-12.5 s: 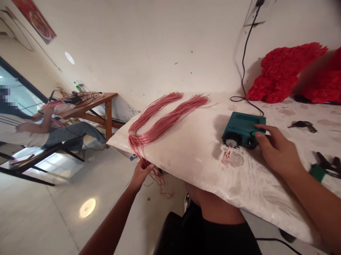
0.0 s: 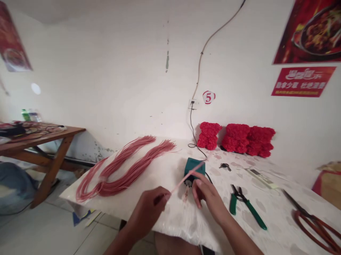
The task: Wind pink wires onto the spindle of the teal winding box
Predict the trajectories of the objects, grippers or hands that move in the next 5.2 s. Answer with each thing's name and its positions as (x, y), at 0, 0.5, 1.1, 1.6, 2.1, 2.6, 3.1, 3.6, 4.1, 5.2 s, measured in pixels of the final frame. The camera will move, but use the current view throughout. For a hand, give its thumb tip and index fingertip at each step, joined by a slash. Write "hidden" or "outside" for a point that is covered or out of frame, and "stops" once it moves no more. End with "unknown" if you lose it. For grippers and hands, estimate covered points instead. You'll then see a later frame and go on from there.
single pink wire: (169, 195) (126, 254) outside outside outside outside outside outside outside outside
left hand: (167, 196)/(169, 203) (173, 244)/(182, 235) outside outside outside outside outside outside outside outside
right hand: (197, 177)/(189, 174) (156, 252)/outside outside outside outside outside outside outside outside outside

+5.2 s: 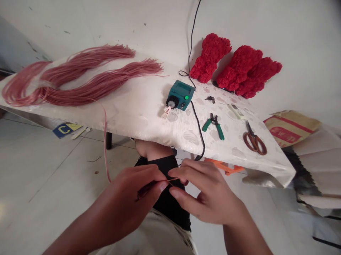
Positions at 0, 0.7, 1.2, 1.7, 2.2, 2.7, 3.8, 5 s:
single pink wire: (107, 170) (111, 169) (112, 170) (108, 170) (114, 169) stops
left hand: (161, 183)/(163, 192) (164, 182)/(157, 201) (165, 180)/(157, 199) (163, 181)/(160, 196) (165, 180)/(156, 201) (167, 183)/(156, 201) (163, 179)/(158, 193) (163, 178)/(161, 192)
right hand: (173, 188)/(172, 181) (171, 190)/(170, 187) (167, 195)/(169, 180) (174, 182)/(177, 189) (173, 193)/(173, 192) (172, 184)/(170, 175) (171, 181)/(172, 188) (174, 178)/(174, 185)

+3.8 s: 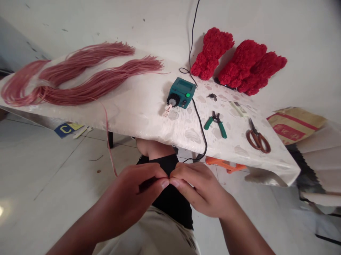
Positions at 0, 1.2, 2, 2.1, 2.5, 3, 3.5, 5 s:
right hand: (173, 182)/(174, 188) (175, 178)/(175, 185) (178, 179)/(178, 187) (178, 179)/(178, 187) (179, 180)/(179, 187) (180, 178)/(179, 184) (183, 181)/(182, 188) (196, 93)/(192, 101)

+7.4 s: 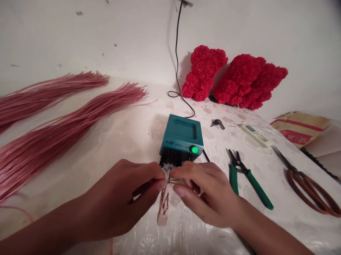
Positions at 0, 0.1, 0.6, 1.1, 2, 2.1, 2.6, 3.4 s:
right hand: (175, 188)/(171, 179) (176, 186)/(172, 185) (177, 185)/(175, 189) stops

